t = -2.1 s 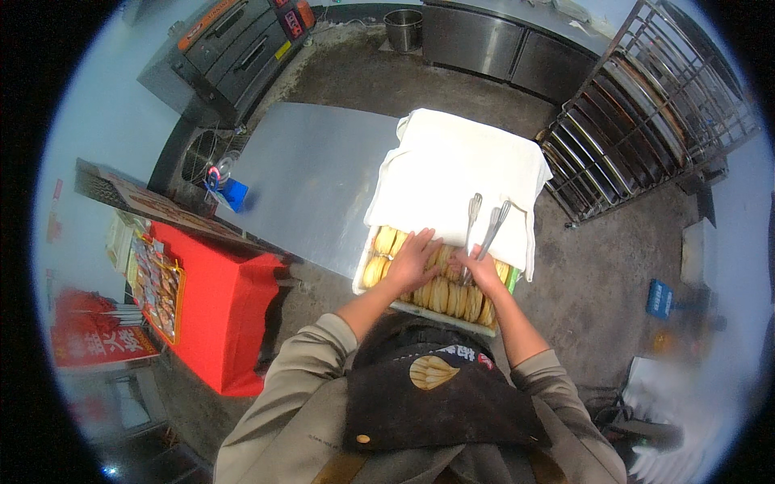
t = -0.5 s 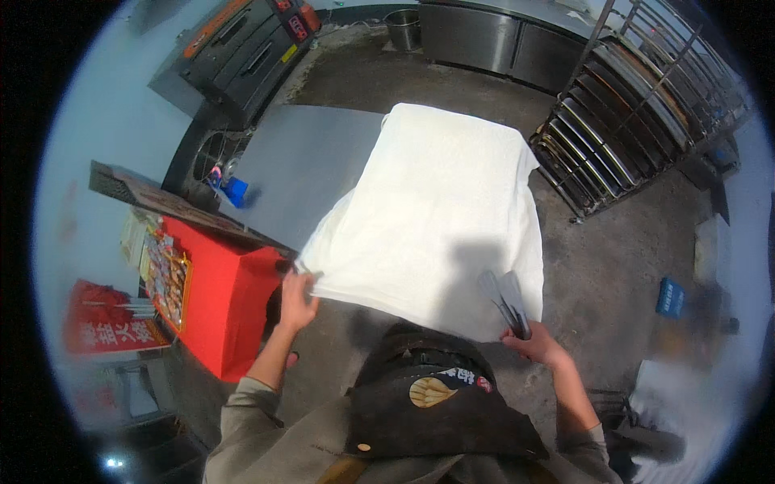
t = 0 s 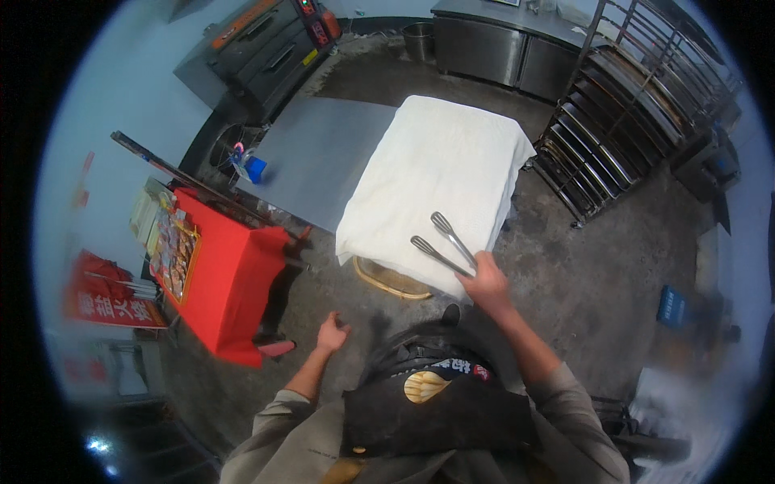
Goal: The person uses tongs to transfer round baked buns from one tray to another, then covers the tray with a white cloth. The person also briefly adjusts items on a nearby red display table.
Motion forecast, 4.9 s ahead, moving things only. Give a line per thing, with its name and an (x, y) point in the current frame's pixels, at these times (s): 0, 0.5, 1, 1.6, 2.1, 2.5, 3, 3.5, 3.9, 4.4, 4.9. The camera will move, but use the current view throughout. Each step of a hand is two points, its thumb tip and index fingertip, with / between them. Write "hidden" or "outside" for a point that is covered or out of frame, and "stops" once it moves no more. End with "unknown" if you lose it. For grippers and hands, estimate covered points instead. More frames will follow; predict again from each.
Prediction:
metal tongs: (449, 248) (450, 265) stops
cream-white cloth: hidden (689, 435) (689, 435) (689, 435) (689, 435) (689, 435) (700, 435) hidden hidden outside outside
left hand: (348, 327)/(339, 314) (376, 379)/(372, 385) (427, 353)/(424, 356) (593, 417)/(588, 413) (694, 401)/(691, 395) (706, 415)/(707, 408) (719, 408)/(714, 409) unknown
right hand: (460, 273)/(475, 262) (484, 379)/(493, 367) (480, 483)/(480, 482) (589, 479)/(588, 478) outside outside outside (632, 481)/(634, 479) (657, 468)/(653, 461) (639, 456)/(641, 446) outside

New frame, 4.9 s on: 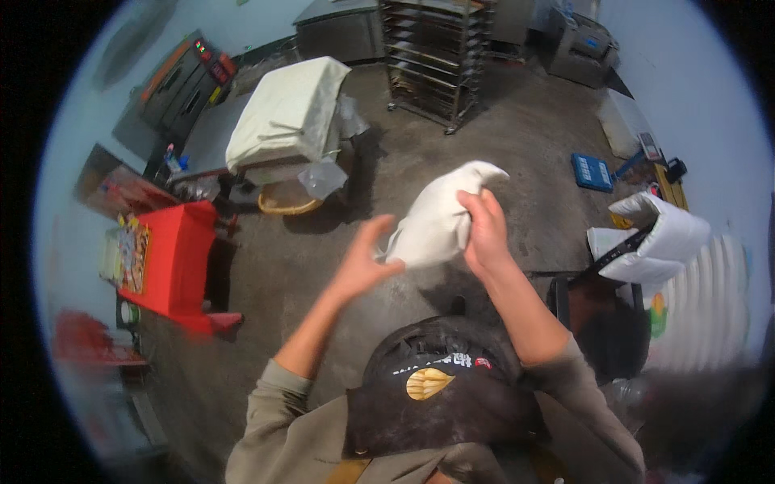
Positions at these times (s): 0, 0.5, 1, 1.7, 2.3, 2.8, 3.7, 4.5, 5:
cream-white cloth: (436, 220) (373, 200) (373, 102) (352, 60) (296, 65) (249, 45) (229, 38) (244, 85) (257, 53)
left hand: (396, 261)/(389, 225) (339, 199)/(353, 190) (330, 93)/(341, 96) (326, 116)/(324, 112) (255, 193)/(256, 189) (184, 48)/(185, 48) (158, 83)/(161, 77) (209, 145)/(211, 142) (210, 59)/(208, 62)
right hand: (463, 193)/(458, 184) (372, 138)/(378, 143) (380, 90)/(386, 59) (365, 18)/(363, 22) outside/(446, 0) outside (313, 28)/(313, 28) (339, 85)/(344, 87) (343, 7)/(343, 12)

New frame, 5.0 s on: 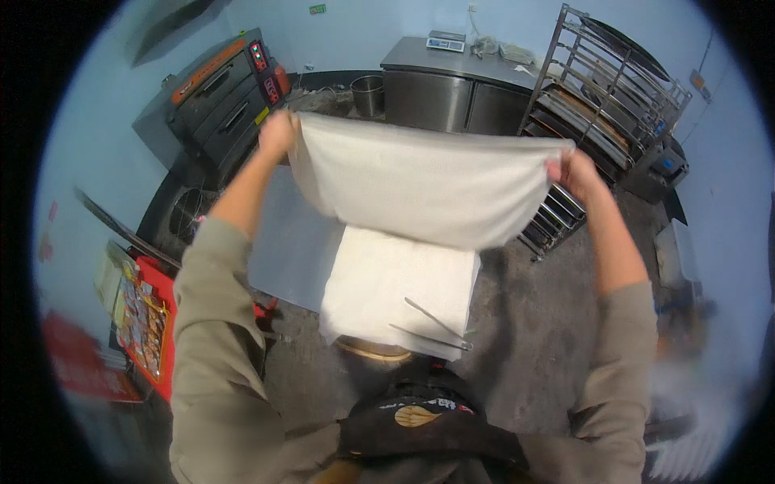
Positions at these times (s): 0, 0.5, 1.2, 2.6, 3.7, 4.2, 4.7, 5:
metal tongs: (435, 329) (435, 329) hidden (426, 339) (441, 316) (449, 319) (422, 323) (424, 324)
cream-white cloth: (424, 184) (459, 94) (413, 258) (412, 250) (408, 260) stops
left hand: (294, 118)/(288, 120) (258, 56)/(264, 58) (293, 306)/(295, 300) (310, 294)/(308, 289) (388, 344)/(391, 341) (361, 345)/(358, 322) (362, 361)/(354, 335) (368, 431)/(365, 431)
right hand: (560, 149)/(551, 151) (653, 122)/(641, 115) (529, 344)/(522, 342) (449, 364)/(456, 359) (454, 337)/(464, 340) (458, 350)/(469, 354) (441, 353)/(449, 339) (441, 342)/(449, 319)

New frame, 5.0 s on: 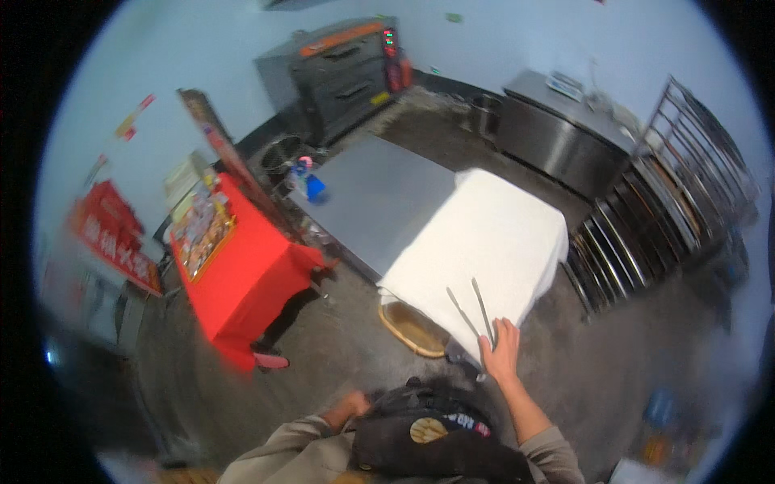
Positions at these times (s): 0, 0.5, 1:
left hand: (372, 403)/(368, 403) (397, 466)/(398, 467) outside
right hand: (484, 339)/(499, 321) (500, 287)/(499, 274) (500, 268)/(502, 258)

